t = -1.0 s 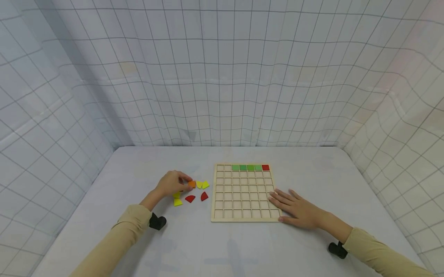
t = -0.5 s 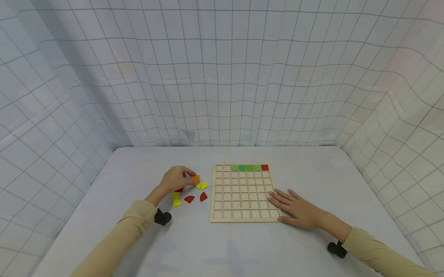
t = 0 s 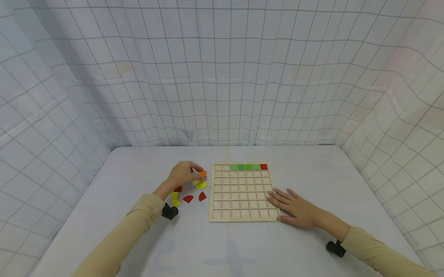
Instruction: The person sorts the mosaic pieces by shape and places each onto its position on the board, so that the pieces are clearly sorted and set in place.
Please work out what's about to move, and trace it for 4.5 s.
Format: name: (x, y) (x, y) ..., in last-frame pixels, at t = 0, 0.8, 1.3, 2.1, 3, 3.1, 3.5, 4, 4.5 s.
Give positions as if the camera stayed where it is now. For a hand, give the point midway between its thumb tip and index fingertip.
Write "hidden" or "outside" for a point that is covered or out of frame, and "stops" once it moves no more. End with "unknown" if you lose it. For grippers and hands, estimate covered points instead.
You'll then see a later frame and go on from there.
orange square tile: (203, 174) (218, 169) (224, 167) stops
left hand: (197, 175) (212, 170) (218, 167) (220, 166) (220, 166) (220, 166) (220, 166) (216, 164) (207, 165)

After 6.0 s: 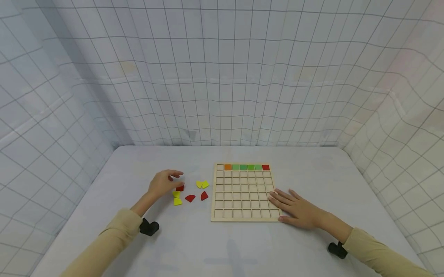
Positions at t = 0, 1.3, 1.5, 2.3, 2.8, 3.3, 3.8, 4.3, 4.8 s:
red square tile: (180, 188) (181, 187) (181, 187) (182, 184) (188, 180) (199, 175) (210, 171) (216, 168) (218, 167)
left hand: (176, 178) (174, 187) (174, 187) (175, 185) (182, 181) (194, 176) (203, 171) (210, 168) (212, 167)

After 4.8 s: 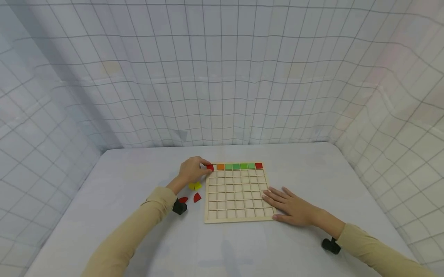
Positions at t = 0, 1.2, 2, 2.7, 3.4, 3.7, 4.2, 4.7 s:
left hand: (204, 168) (207, 166) (200, 169) (194, 177) (192, 186) stops

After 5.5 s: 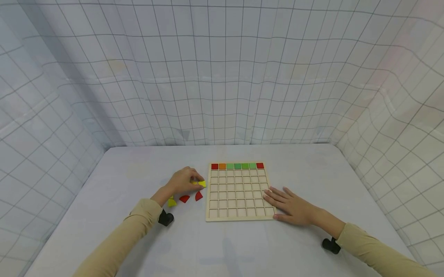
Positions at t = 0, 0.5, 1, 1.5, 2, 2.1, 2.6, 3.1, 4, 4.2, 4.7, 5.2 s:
yellow quarter-circle tile: (203, 184) (205, 180) (217, 177) (229, 177) (239, 175) (242, 174) (256, 170) (261, 170) stops
left hand: (196, 184) (200, 181) (211, 179) (223, 178) (234, 175) (236, 175) (250, 171) (254, 170) (255, 171) (256, 170) (256, 171) (250, 168)

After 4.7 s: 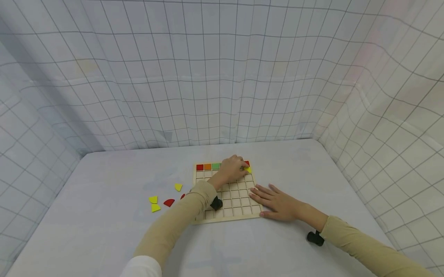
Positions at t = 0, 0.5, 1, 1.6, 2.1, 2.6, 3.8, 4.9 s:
left hand: (241, 170) (236, 168) (221, 165) (204, 167) (191, 171) (180, 179) (173, 187) (174, 187)

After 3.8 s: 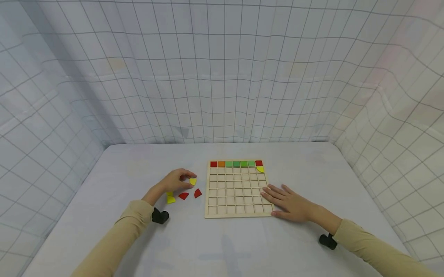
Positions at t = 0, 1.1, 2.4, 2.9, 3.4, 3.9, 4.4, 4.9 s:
yellow quarter-circle tile: (193, 181) (193, 180) (211, 174) (226, 171) (237, 169) (244, 169) (250, 168) (252, 168)
left hand: (188, 181) (188, 181) (206, 175) (221, 172) (232, 171) (239, 170) (245, 169) (247, 169)

